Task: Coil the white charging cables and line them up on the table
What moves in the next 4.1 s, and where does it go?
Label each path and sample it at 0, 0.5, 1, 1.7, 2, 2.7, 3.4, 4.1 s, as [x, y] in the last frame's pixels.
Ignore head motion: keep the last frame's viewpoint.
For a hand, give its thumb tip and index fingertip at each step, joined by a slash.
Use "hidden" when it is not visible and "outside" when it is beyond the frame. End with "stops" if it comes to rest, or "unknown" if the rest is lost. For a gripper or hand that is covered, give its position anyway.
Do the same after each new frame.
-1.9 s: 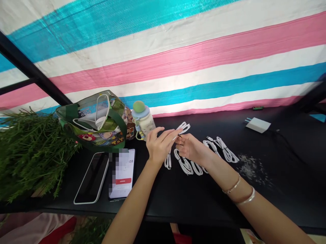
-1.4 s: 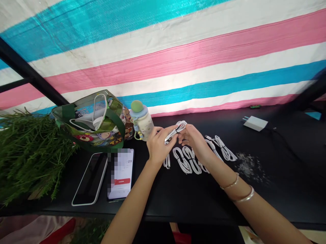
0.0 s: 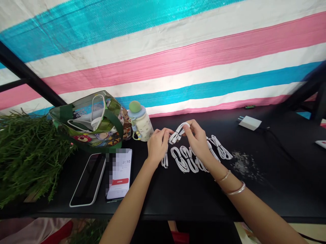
white charging cable: [178, 133] [226, 138] [235, 147] [234, 150] [234, 150] [228, 147] [231, 146] [231, 151]
left hand: [166, 130]/[173, 136] [173, 138]/[180, 138] [179, 143]/[187, 144] [182, 149]/[190, 153] stops
right hand: [182, 123]/[183, 130] [227, 122]/[226, 123] [231, 132]/[226, 135] [242, 130]/[238, 134] [231, 135]/[229, 138] [224, 140]/[219, 143] [226, 137]/[221, 141] [227, 138]/[221, 141]

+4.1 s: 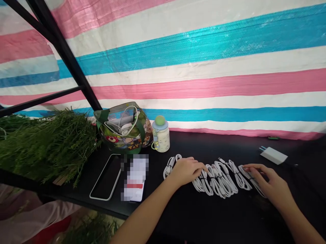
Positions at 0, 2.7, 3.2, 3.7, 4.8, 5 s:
white charging cable: [252, 180] hidden hidden hidden [262, 181] [262, 181]
white charging cable: [239, 176] [239, 168] [240, 170] [247, 163] [200, 157] [200, 157]
right hand: [248, 165]/[241, 167] [236, 166]/[236, 170] [236, 170]/[234, 169] [247, 163]/[244, 162] [205, 160]/[203, 158] [206, 160]/[202, 158]

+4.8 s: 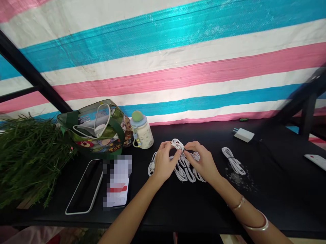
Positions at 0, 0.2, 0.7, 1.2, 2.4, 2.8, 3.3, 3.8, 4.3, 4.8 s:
white charging cable: [180, 149] [180, 149] [179, 150] [179, 152] [188, 166] [188, 167] [182, 158] [176, 153] [175, 152] [180, 149]
left hand: [177, 149]/[179, 149] [177, 151]/[179, 150] [176, 149]/[176, 151] [174, 147]/[176, 151] [189, 154]/[188, 142] [184, 155]/[190, 148] [178, 149]/[184, 144] [172, 144]/[176, 138] [171, 142]/[172, 139] [184, 153]/[177, 137]
right hand: [185, 151]/[182, 150] [185, 151]/[181, 150] [184, 152]/[183, 154] [184, 152]/[183, 155] [195, 142]/[197, 144] [200, 139]/[203, 141] [200, 138]/[202, 141] [192, 144]/[190, 145] [177, 159]/[179, 158] [181, 154]/[185, 154]

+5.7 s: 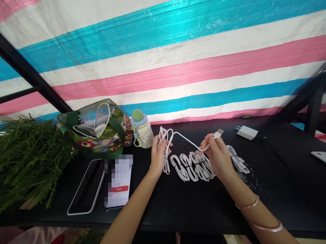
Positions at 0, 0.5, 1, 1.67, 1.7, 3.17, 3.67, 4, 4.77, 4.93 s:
white charging cable: [171, 141] [164, 142] [165, 140] [171, 142] [171, 141] [171, 144] [176, 150] [175, 149] [170, 142] [171, 141]
left hand: [168, 136]/[166, 137] [159, 132]/[158, 135] [160, 133]/[160, 136] [172, 139]/[170, 140] [172, 139]/[171, 141] [168, 144]/[174, 144] [169, 147]/[178, 146] [167, 146]/[175, 145] [162, 144]/[168, 143] [163, 143]/[167, 142]
right hand: [209, 135]/[206, 140] [241, 125]/[238, 133] [244, 127]/[242, 134] [206, 137]/[201, 137] [205, 136]/[200, 137] [193, 164]/[179, 165] unknown

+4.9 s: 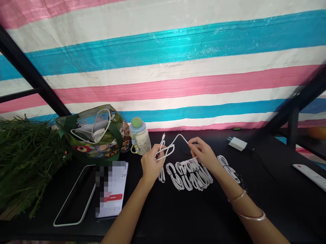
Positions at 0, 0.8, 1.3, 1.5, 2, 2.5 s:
left hand: [160, 151]/[164, 150] [163, 148]/[165, 146] [168, 151]/[172, 149] [170, 153]/[174, 153] [169, 150]/[169, 152] [167, 151]/[169, 152]
right hand: [186, 144]/[188, 146] [194, 140]/[193, 135] [185, 147]/[182, 146] [187, 146]/[185, 148] [191, 143]/[190, 145] [176, 157]/[171, 162]

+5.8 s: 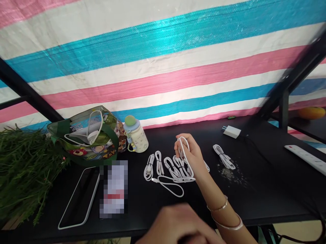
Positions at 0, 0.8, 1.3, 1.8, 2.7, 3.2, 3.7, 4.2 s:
white charging cable: [181, 166] [185, 157] [186, 162] [188, 164] [182, 161] [175, 160] stops
left hand: [208, 241]/outside [178, 159]/[170, 160] [163, 187]/[159, 187] [185, 167]/[187, 164] [171, 154]/[178, 158] [168, 152]/[170, 150] [175, 156]/[175, 153] [174, 156]/[175, 152]
right hand: [177, 138]/[176, 139] [190, 134]/[194, 133] [206, 131]/[213, 137] [188, 134]/[192, 139] [184, 139]/[183, 137] [178, 140]/[175, 145] [175, 142]/[172, 147] [173, 143]/[167, 148]

